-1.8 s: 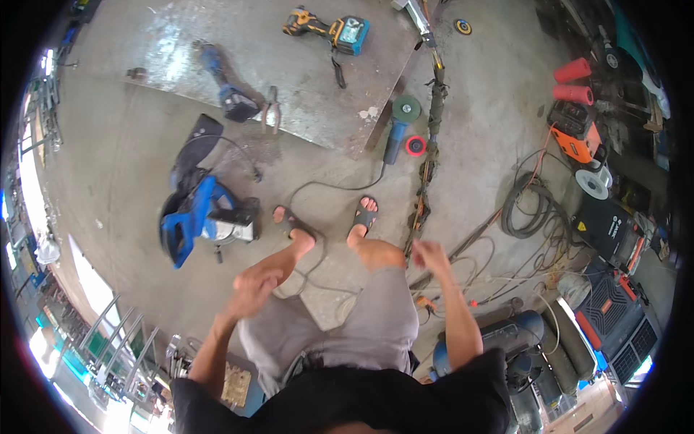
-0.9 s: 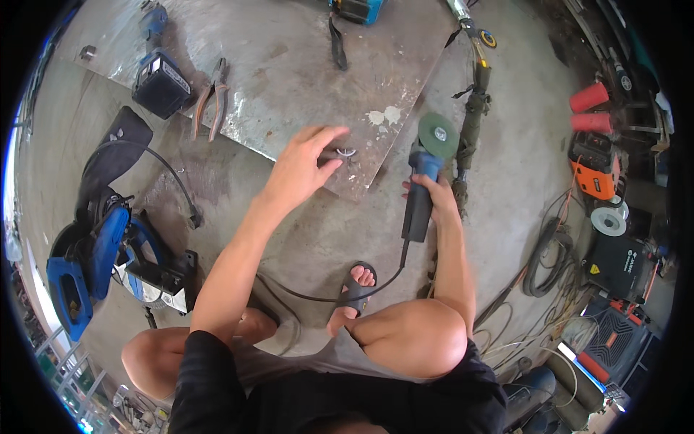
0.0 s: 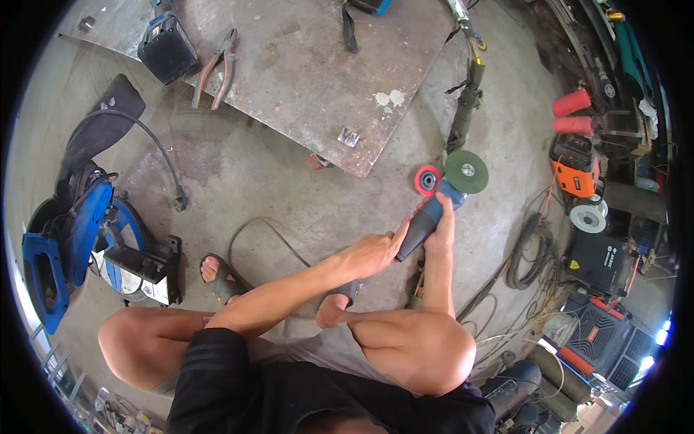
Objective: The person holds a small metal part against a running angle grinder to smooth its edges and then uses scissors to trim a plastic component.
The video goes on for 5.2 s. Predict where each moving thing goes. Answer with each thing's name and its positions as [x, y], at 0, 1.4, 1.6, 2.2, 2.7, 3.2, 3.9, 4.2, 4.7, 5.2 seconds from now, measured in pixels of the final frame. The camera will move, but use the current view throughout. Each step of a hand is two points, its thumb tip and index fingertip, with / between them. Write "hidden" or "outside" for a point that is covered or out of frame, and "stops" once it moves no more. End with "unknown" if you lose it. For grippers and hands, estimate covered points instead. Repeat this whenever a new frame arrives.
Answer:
blue angle grinder with green disc: [439, 203] [441, 206] [448, 210] [435, 202] [435, 192] [434, 190] [428, 168] [426, 167] [421, 164] [415, 165]
small silver metal part: [348, 138] [348, 137] [365, 139] [376, 144] [381, 148] [374, 134] [375, 135] [377, 136] stops
left hand: [391, 254]/[406, 218] [337, 140]/[346, 131] [352, 140]/[358, 134] [369, 143]/[375, 134] [371, 151]/[381, 142] [365, 133]/[369, 125] [357, 138]/[371, 127] [360, 136]/[372, 126] stops
right hand: [439, 194]/[431, 196] [444, 193]/[443, 197] [445, 200]/[450, 200] [419, 212]/[427, 203] [420, 210]/[426, 204] [419, 208]/[425, 201] [416, 188]/[428, 172] stops

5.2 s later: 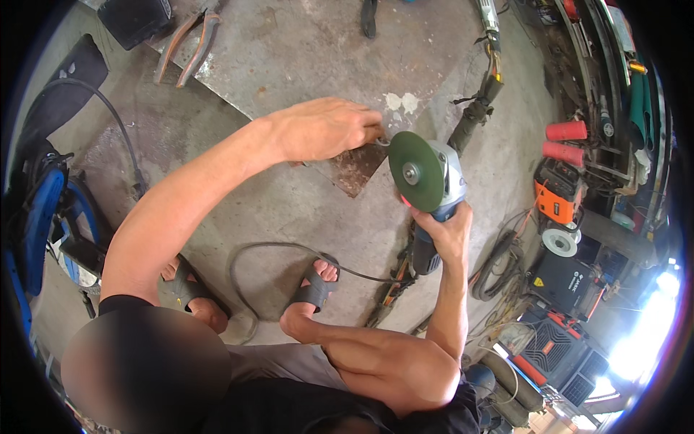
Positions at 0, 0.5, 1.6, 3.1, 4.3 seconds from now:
left hand: [361, 139]/[370, 134] [364, 138]/[374, 134] [363, 140]/[374, 136] [357, 152]/[364, 143] [357, 148]/[366, 140]
right hand: [418, 210]/[428, 194] [418, 210]/[429, 194] [417, 209]/[430, 193] [414, 220]/[424, 208] [412, 215]/[422, 202]

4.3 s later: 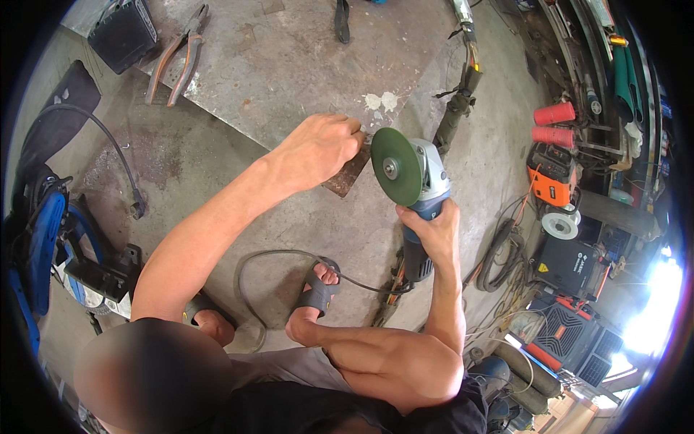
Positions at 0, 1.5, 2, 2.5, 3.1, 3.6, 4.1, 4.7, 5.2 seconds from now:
blue angle grinder with green disc: [419, 201] [419, 198] [418, 199] [429, 222] [425, 220] [419, 219] [418, 214] [420, 204] [422, 200]
small silver metal part: [365, 137] [366, 140] [365, 140] [355, 146] [352, 143] [359, 146] stops
left hand: [342, 150]/[350, 141] [344, 151]/[352, 143] [344, 151]/[352, 142] [343, 142]/[336, 137] [351, 157]/[350, 137] [351, 159]/[356, 141] [356, 161]/[358, 151] stops
right hand: [402, 210]/[411, 196] [402, 207]/[410, 193] [400, 207]/[412, 193] [416, 226]/[421, 216] [411, 224]/[418, 216] [405, 228]/[413, 214] [402, 223]/[414, 207] [405, 214]/[415, 206] [406, 211]/[417, 198]

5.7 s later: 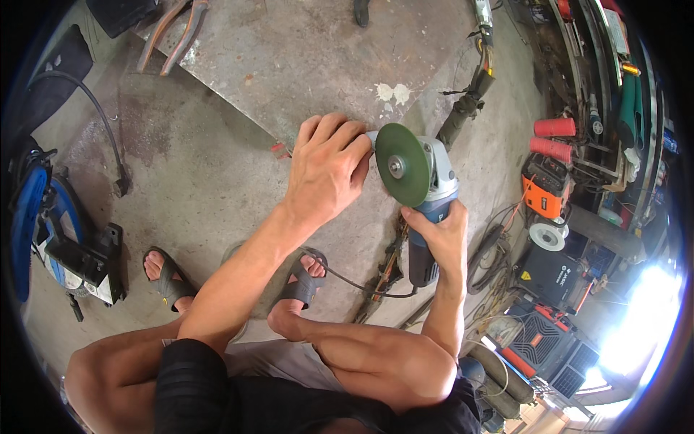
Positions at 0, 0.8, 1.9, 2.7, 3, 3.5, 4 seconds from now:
blue angle grinder with green disc: [425, 201] [426, 200] [424, 217] [397, 193] [386, 193] stops
small silver metal part: [371, 138] [370, 138] [375, 140] [392, 152] stops
left hand: [363, 153]/[365, 148] [361, 154]/[365, 150] [357, 151]/[363, 142] [351, 268]/[388, 254] [345, 262]/[379, 255] [356, 241]/[346, 220] [360, 238]/[348, 228]
right hand: [407, 210]/[418, 196] [409, 210]/[420, 197] [422, 212]/[413, 204] [407, 178]/[377, 176] [399, 176]/[370, 174] [392, 185]/[366, 181] [370, 184]/[370, 187]

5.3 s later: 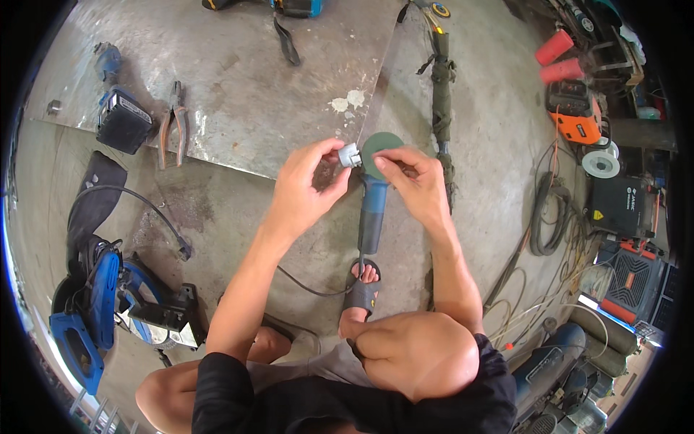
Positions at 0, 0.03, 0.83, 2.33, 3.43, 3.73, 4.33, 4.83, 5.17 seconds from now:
small silver metal part: [349, 156] [350, 157] [348, 171] [324, 135] [324, 135] hidden hidden hidden hidden
left hand: [345, 171]/[341, 141] [345, 176]/[340, 145] [342, 189]/[340, 158] [292, 167]/[285, 136] unknown
right hand: [381, 166]/[380, 162] [379, 163]/[377, 159] [363, 185]/[365, 173] [382, 181]/[373, 174] unknown

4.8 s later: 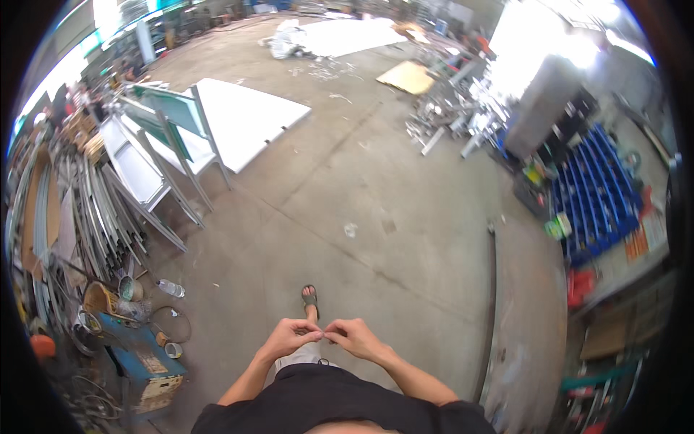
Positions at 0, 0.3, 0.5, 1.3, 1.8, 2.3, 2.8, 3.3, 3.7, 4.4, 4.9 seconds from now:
tiny metal sliver: [323, 333] [340, 194] [354, 152] [349, 68] [378, 48] [396, 37] [409, 30] [425, 35] [434, 39] hidden hidden
left hand: [322, 337]/[322, 335] [338, 187]/[341, 195] [349, 149]/[350, 153] [349, 66]/[348, 68] [368, 51]/[367, 51] [381, 38]/[380, 37] [408, 30]/[410, 29] [424, 34]/[425, 35] [433, 39]/[433, 39] [437, 45]/[437, 45] [442, 45]/[441, 45]
right hand: [328, 336]/[328, 334] [345, 192]/[345, 193] [354, 153]/[355, 154] [350, 69]/[351, 70] [369, 51]/[369, 53] [385, 38]/[384, 39] [410, 31]/[409, 32] [425, 34]/[426, 35] [434, 39]/[434, 39] [448, 53]/[450, 56] [452, 51]/[453, 52]

